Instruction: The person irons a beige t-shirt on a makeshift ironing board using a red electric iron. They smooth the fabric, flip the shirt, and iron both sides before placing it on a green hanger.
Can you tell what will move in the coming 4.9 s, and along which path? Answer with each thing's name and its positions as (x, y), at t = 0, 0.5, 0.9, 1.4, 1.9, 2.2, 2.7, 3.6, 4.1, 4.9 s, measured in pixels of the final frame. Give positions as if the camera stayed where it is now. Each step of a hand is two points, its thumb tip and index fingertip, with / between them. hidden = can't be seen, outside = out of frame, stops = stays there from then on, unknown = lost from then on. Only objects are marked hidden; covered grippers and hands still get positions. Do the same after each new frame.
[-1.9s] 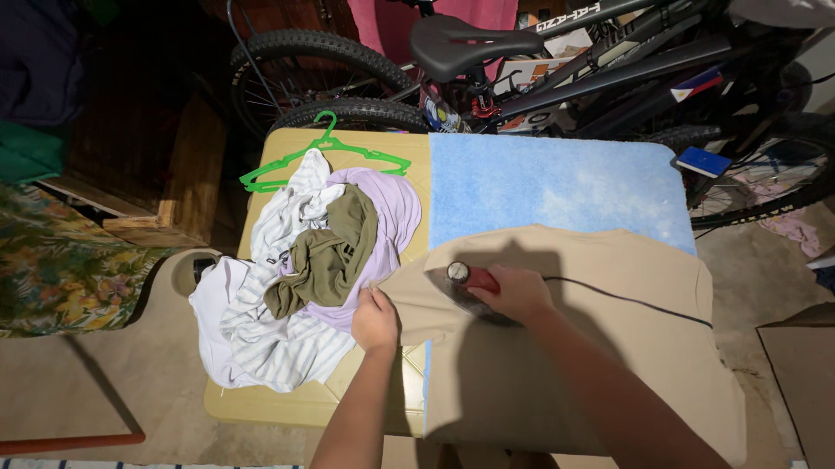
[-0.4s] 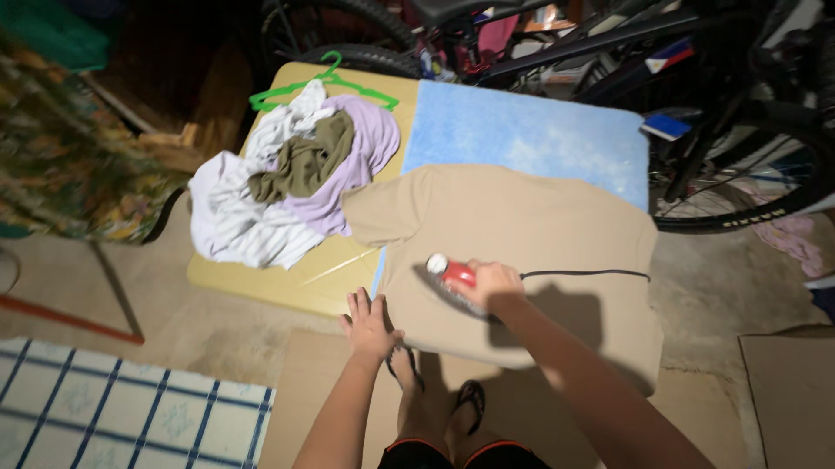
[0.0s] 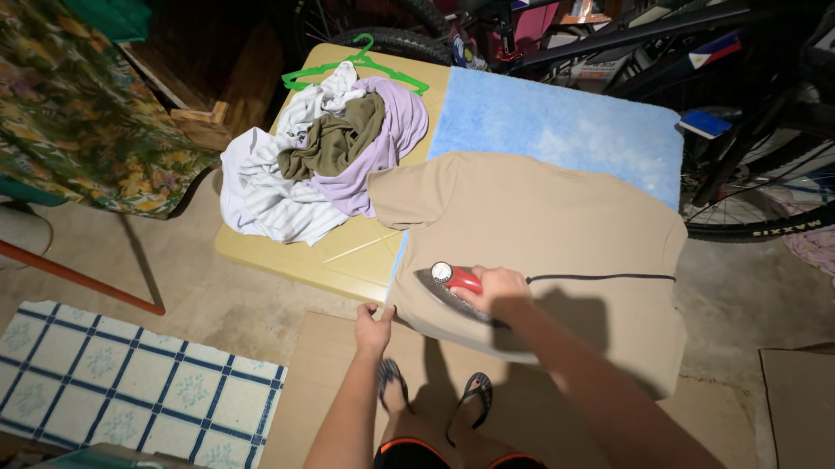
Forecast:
red electric iron: (461, 287) (458, 298) (453, 294) (454, 293) (459, 280) (451, 278) (451, 258) (590, 351) (534, 330) (538, 326)
left hand: (391, 306)/(374, 307) (399, 306)/(390, 308) (403, 306)/(399, 311) (396, 306)/(393, 308) (394, 312)/(406, 294) (394, 312)/(399, 285) (389, 311)/(396, 286) (399, 306)/(398, 277) (453, 307)/(449, 275) (469, 301)/(419, 279)
right hand: (455, 292)/(476, 282) (454, 303)/(478, 295) (446, 303)/(464, 292) (445, 298)/(461, 282) (447, 276)/(474, 277) (441, 278)/(468, 275) (441, 256)/(466, 261) (580, 341)/(610, 355) (523, 330)/(555, 328) (537, 336)/(561, 326)

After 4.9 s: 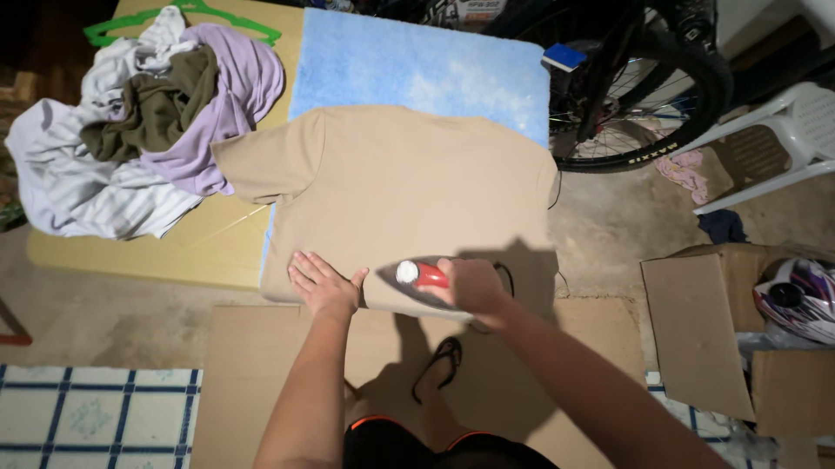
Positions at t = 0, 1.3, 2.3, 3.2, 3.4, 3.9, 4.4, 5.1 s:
red electric iron: (427, 283) (540, 274) (356, 250) (376, 295) (444, 292) (589, 314) (578, 285) (380, 257)
left hand: (364, 269)/(308, 255) (379, 273)/(342, 249) (290, 259)/(280, 255) (280, 272)/(283, 264) (320, 272)/(316, 260) (426, 297)/(421, 263) (374, 288)/(354, 271) (309, 261)/(294, 246)
right hand: (425, 292)/(448, 279) (540, 255)/(544, 259) (358, 246)/(379, 249) (381, 307)/(402, 292) (442, 296)/(463, 290) (591, 296)/(600, 307) (568, 265)/(583, 271) (384, 250)/(408, 251)

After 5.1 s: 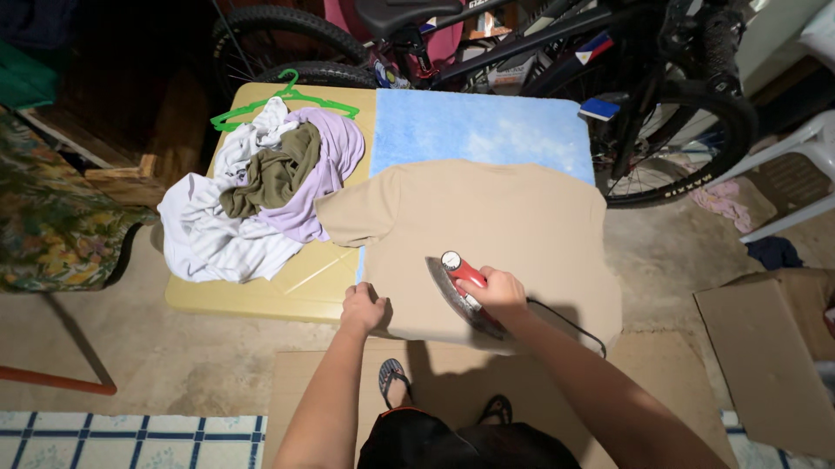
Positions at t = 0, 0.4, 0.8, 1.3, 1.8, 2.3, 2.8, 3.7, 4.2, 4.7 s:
red electric iron: (463, 287) (459, 267) (457, 250) (477, 226) (560, 198) (568, 128) (547, 129) (557, 118) stops
beige t-shirt: (489, 245) (489, 245) (489, 245) (489, 245) (489, 245) (489, 245) (489, 245) (460, 267) (381, 353) (262, 392)
left hand: (384, 300)/(369, 287) (406, 278)/(396, 250) (402, 274)/(400, 242) (390, 273)/(380, 256) (395, 271)/(380, 248) (436, 272)/(385, 238) (436, 274)/(380, 237) (450, 232)/(442, 237) (319, 300)/(319, 290) (149, 358)/(124, 328)
right hand: (460, 283)/(479, 283) (460, 264)/(475, 267) (461, 250)/(479, 250) (476, 223)/(494, 222) (558, 192)/(573, 191) (563, 121)/(579, 121) (544, 117)/(561, 113) (473, 238)/(459, 234) (335, 275)/(323, 279) (248, 199)/(245, 147)

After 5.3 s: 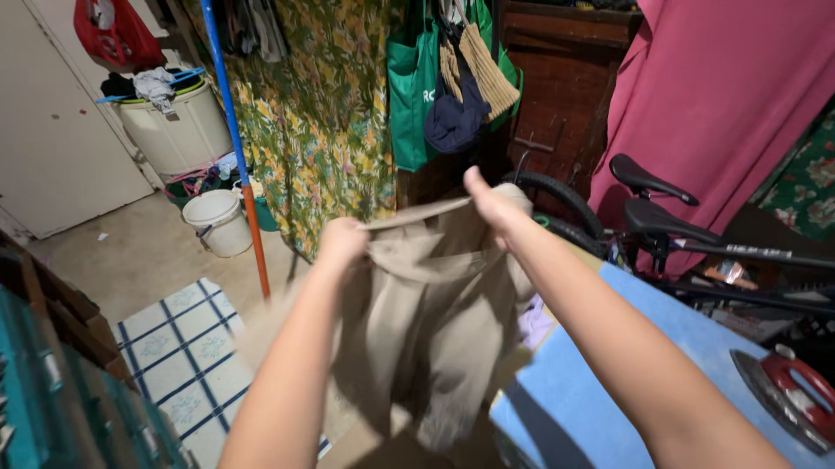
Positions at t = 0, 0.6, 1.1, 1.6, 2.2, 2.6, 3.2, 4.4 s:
beige t-shirt: (417, 313) (413, 264) (449, 300) (464, 314) (458, 298) (438, 268) (295, 236) (289, 205)
green plastic hanger: (540, 233) (540, 233) (540, 233) (523, 237) (531, 237) (509, 200) (368, 187) (264, 129)
left hand: (365, 221)/(364, 217) (355, 188)/(356, 181) (434, 215)/(441, 210) (459, 239)/(456, 243) (446, 233)/(442, 239) (406, 185)/(405, 192) (307, 126)/(315, 124) (241, 123)/(213, 119)
right hand: (473, 172)/(480, 198) (464, 188)/(465, 209) (512, 242)/(510, 258) (570, 262)/(571, 260) (563, 263)/(567, 262) (506, 215)/(510, 211) (358, 180)/(356, 187) (377, 155)/(375, 145)

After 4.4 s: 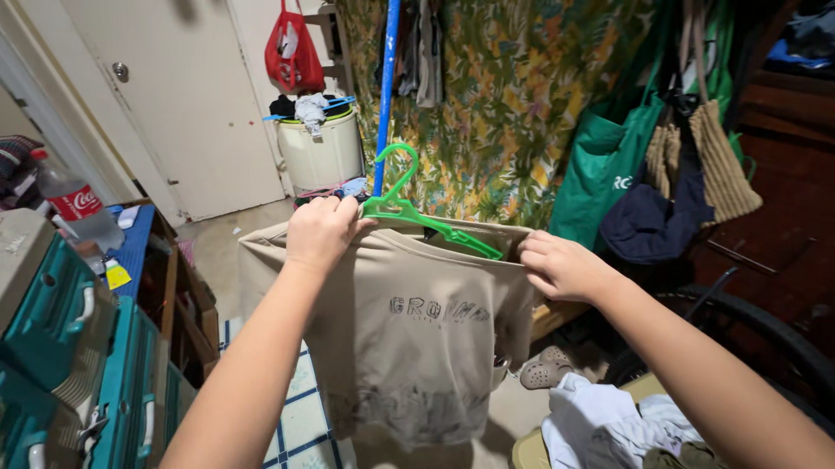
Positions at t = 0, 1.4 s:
beige t-shirt: (407, 326) (291, 208)
green plastic hanger: (398, 219) (277, 88)
left hand: (376, 221)/(347, 215) (283, 110)/(270, 106)
right hand: (530, 278)/(530, 266) (376, 132)/(377, 116)

